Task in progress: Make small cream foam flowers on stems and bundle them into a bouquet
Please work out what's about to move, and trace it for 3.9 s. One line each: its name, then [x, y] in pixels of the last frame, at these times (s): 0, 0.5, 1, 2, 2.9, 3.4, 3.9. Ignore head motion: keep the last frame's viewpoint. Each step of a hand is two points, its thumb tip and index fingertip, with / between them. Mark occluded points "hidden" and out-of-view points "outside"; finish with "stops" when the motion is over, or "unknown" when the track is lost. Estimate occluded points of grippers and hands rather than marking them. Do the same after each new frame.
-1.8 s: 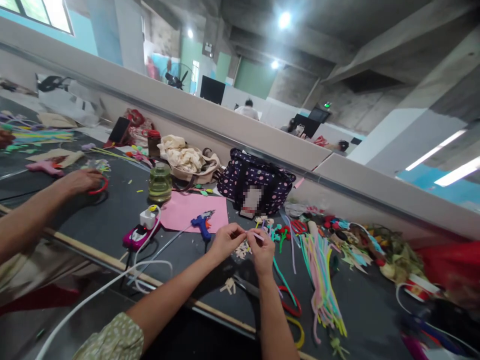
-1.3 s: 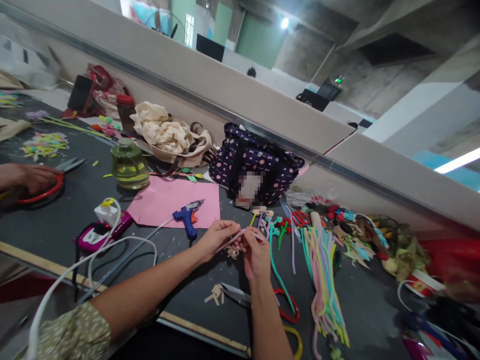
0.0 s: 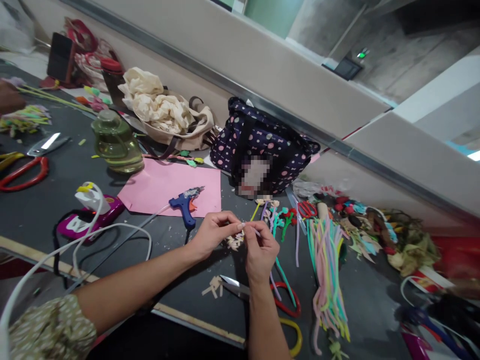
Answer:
pale lilac pipe cleaner stem: [243, 227] [226, 256] [227, 251] [243, 228] [241, 225] [229, 247] [240, 224]
left hand: [243, 226]/[240, 231] [245, 238]/[246, 249] [244, 240]/[243, 244] [244, 229]/[243, 235] [242, 227]/[240, 232] [243, 228]/[241, 234] [241, 225]/[236, 230]

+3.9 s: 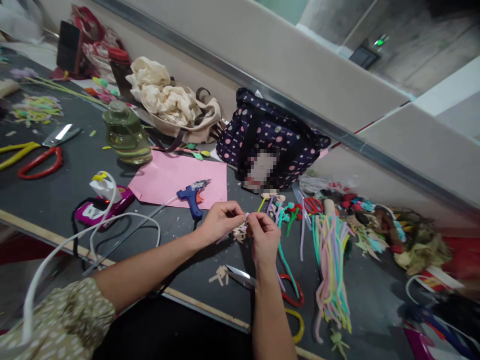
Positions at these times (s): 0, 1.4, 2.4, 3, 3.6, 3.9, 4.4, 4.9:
pale lilac pipe cleaner stem: [247, 216] [233, 227] [246, 220] [233, 229] [248, 214] [251, 214] [233, 238] [233, 228]

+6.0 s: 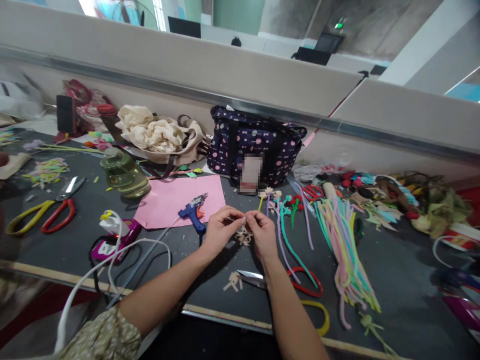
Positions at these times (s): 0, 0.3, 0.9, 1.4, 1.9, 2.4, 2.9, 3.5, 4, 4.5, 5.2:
pale lilac pipe cleaner stem: [245, 217] [241, 217] [239, 222] [244, 217] [242, 219] [243, 218] [240, 219] [242, 217] [245, 218] [245, 234] [239, 220]
right hand: [248, 216]/[246, 219] [243, 219]/[244, 217] [247, 223]/[241, 223] [246, 218]/[245, 219] [247, 220]/[245, 222] [245, 219]/[244, 221] [244, 222]/[241, 223] [245, 219]/[243, 223] [245, 218]/[245, 223] [245, 218]/[241, 218] [242, 225]/[239, 224]

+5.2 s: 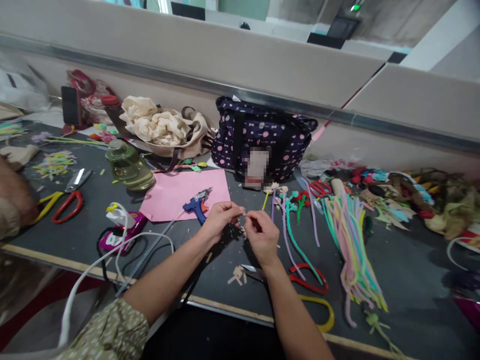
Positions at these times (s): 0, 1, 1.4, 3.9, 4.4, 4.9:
pale lilac pipe cleaner stem: [245, 215] [245, 239] [235, 246] [170, 224] [172, 225] [182, 214]
left hand: [245, 209]/[241, 214] [248, 216]/[249, 221] [251, 228]/[248, 234] [164, 210]/[168, 216] [167, 222]/[171, 226] [187, 213]/[185, 220]

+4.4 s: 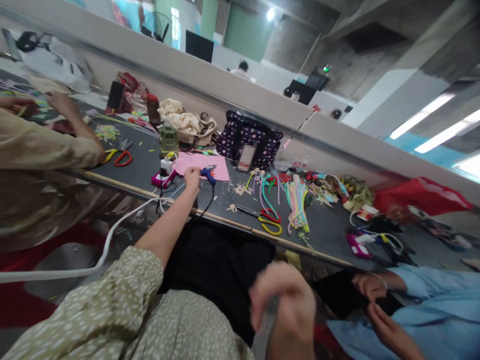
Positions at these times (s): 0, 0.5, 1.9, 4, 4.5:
pale lilac pipe cleaner stem: [199, 172] [202, 171] [187, 172] [236, 170] [236, 169]
blue hot glue gun: [207, 174] [207, 174] [262, 179] [251, 181] [251, 182]
left hand: [197, 170]/[199, 173] [205, 172]/[203, 175] [192, 172]/[190, 177] [240, 168]/[239, 171] [240, 168]/[239, 171]

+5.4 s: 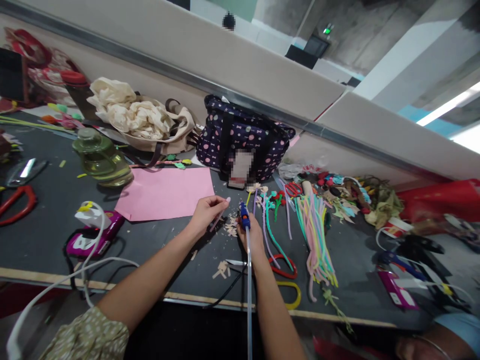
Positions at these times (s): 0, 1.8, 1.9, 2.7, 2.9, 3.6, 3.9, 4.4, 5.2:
pale lilac pipe cleaner stem: [220, 214] [230, 219] [230, 220] [232, 212] [230, 211] [237, 217] [236, 216] [230, 214] [239, 223]
blue hot glue gun: [245, 217] hidden [262, 219] [262, 216] [261, 220] [257, 223] [257, 222] [263, 218] [268, 219]
left hand: [230, 202]/[228, 206] [236, 222]/[235, 226] [236, 223]/[235, 226] [238, 211]/[233, 215] [240, 214]/[235, 218] [237, 224]/[241, 228] [237, 223]/[239, 228] [242, 221]/[239, 223] [243, 223]/[239, 229]

